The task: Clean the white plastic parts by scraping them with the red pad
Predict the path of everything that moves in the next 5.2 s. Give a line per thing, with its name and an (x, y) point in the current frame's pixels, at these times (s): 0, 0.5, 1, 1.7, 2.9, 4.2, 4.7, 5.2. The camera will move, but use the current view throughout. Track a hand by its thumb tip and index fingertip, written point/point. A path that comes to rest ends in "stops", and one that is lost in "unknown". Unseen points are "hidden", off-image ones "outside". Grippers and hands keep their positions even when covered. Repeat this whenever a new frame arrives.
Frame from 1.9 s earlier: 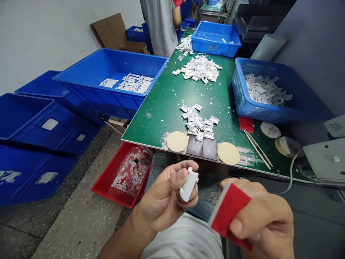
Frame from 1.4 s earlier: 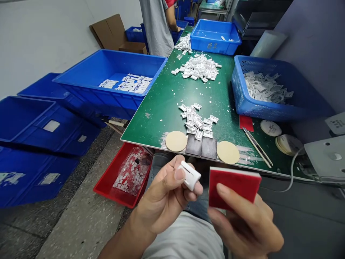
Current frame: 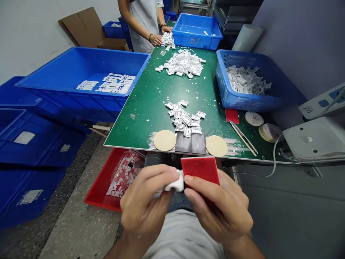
red scraping pad: (201, 174) (207, 175) (207, 179) (245, 195) (205, 140) (193, 179) (205, 173) (209, 172)
white plastic part: (175, 182) (167, 180) (172, 188) (210, 109) hidden hidden hidden hidden
white plastic part: hidden hidden hidden hidden (179, 174) (175, 192) (186, 188) (192, 185)
left hand: (173, 182)/(180, 175) (173, 179)/(160, 178) (181, 190)/(164, 186) (218, 102)/(221, 98) (181, 171)/(185, 165) (175, 180)/(175, 182) (187, 184)/(173, 178) (194, 182)/(183, 179)
right hand: (190, 182)/(186, 176) (199, 183)/(193, 178) (201, 189)/(196, 187) (238, 196)/(233, 193) (207, 156)/(196, 146) (183, 194)/(180, 177) (196, 184)/(193, 180) (198, 182)/(196, 179)

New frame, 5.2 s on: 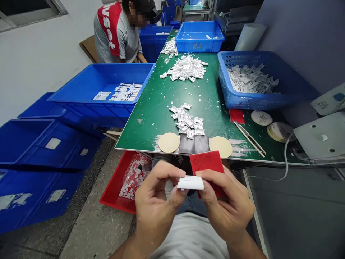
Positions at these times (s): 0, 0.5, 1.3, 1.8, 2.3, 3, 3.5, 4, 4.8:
red scraping pad: (208, 171) (188, 185) (218, 166) (225, 176) (221, 171) (226, 174) (234, 177) (192, 156) (178, 164)
white plastic part: (190, 183) (185, 177) (178, 170) (190, 182) (184, 187) (244, 73) hidden hidden hidden
white plastic part: hidden hidden hidden hidden hidden hidden (190, 92) (179, 168) (165, 177)
left hand: (191, 179)/(182, 177) (188, 173)/(184, 169) (182, 163)/(175, 164) (198, 170)/(184, 176) (186, 192)/(155, 185) (232, 82)/(236, 63) (198, 93)/(194, 90) (179, 169)/(182, 167) (163, 177)/(142, 170)
right hand: (198, 181)/(195, 178) (202, 191)/(189, 180) (226, 160)/(218, 156) (234, 173)/(225, 168) (211, 170)/(210, 156) (226, 174)/(215, 169) (238, 175)/(225, 168) (201, 172)/(195, 160) (188, 153)/(183, 145)

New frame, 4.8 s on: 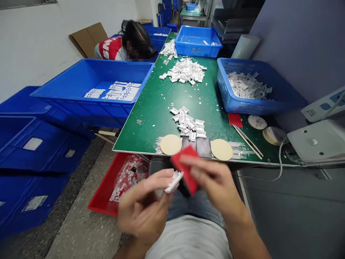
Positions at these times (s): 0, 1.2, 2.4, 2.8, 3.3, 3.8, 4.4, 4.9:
red scraping pad: (187, 168) (205, 171) (181, 171) (208, 166) (213, 166) (246, 123) (214, 148) (208, 150)
white plastic part: (174, 182) (180, 184) (187, 192) (194, 189) (212, 188) hidden hidden hidden
left hand: (171, 182)/(149, 175) (176, 182)/(176, 176) (193, 194)/(182, 176) (197, 189)/(187, 172) (194, 146)/(194, 136) (191, 104)/(189, 99) (179, 105)/(175, 99) (181, 109)/(180, 111)
right hand: (197, 157)/(190, 148) (192, 184)/(186, 176) (181, 190)/(177, 205) (193, 184)/(195, 168) (211, 185)/(207, 186) (256, 119)/(241, 117) (214, 151)/(205, 143) (211, 152)/(201, 146)

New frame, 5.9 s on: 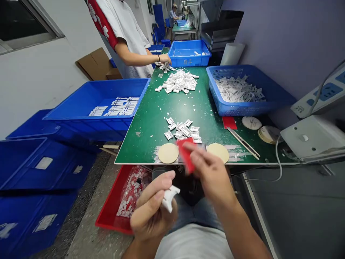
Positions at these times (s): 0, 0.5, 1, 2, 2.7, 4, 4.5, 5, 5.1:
red scraping pad: (187, 155) (187, 170) (186, 170) (199, 181) (192, 161) (252, 178) (233, 177) (184, 189) (184, 215)
white plastic part: (178, 184) (176, 194) (175, 193) (179, 183) hidden hidden hidden hidden hidden
white plastic part: hidden hidden hidden hidden hidden hidden (179, 148) (178, 168) (178, 175)
right hand: (192, 165)/(185, 159) (180, 193)/(171, 180) (181, 191)/(171, 178) (197, 173)/(188, 169) (196, 179)/(192, 162) (256, 176)/(244, 168) (244, 180)/(232, 173) (199, 181)/(185, 171) (196, 179)/(184, 170)

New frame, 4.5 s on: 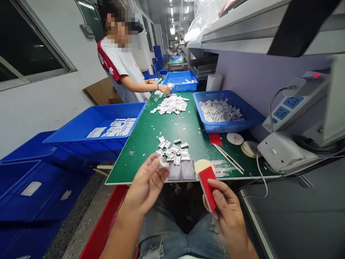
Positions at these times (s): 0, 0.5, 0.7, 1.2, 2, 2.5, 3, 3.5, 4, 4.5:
red scraping pad: (208, 187) (159, 198) (156, 220) (166, 189) (169, 193) (165, 184) (179, 178) (179, 187) (158, 218) (206, 162)
white plastic part: (163, 163) (160, 180) (159, 187) (154, 214) (157, 218) (155, 209) (154, 202) (148, 194) hidden hidden
left hand: (160, 158)/(158, 154) (158, 195)/(162, 193) (155, 195)/(161, 196) (151, 203)/(158, 203) (154, 206)/(160, 208) unknown
right hand: (217, 189)/(209, 184) (173, 190)/(161, 182) (170, 188)/(159, 180) (162, 207)/(154, 192) (164, 211)/(153, 203) (173, 199)/(166, 186) (171, 169)/(176, 153) (181, 193)/(174, 183) (171, 204)/(162, 194) (197, 171)/(197, 160)

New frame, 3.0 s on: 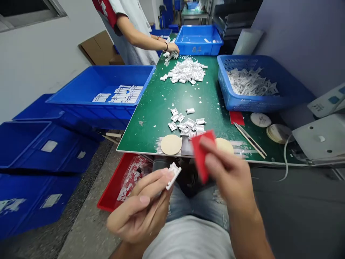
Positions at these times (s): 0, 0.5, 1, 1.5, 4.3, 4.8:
red scraping pad: (204, 155) (208, 165) (188, 198) (238, 140) (221, 147) (189, 167)
white plastic part: (173, 176) (167, 168) hidden hidden hidden hidden
left hand: (174, 183)/(147, 199) (165, 166)/(167, 159) (177, 187)/(159, 192) unknown
right hand: (198, 143)/(199, 126) (209, 172)/(203, 160) (204, 185)/(189, 171) (228, 149)/(224, 137) (209, 160)/(199, 147) (202, 155)/(195, 147)

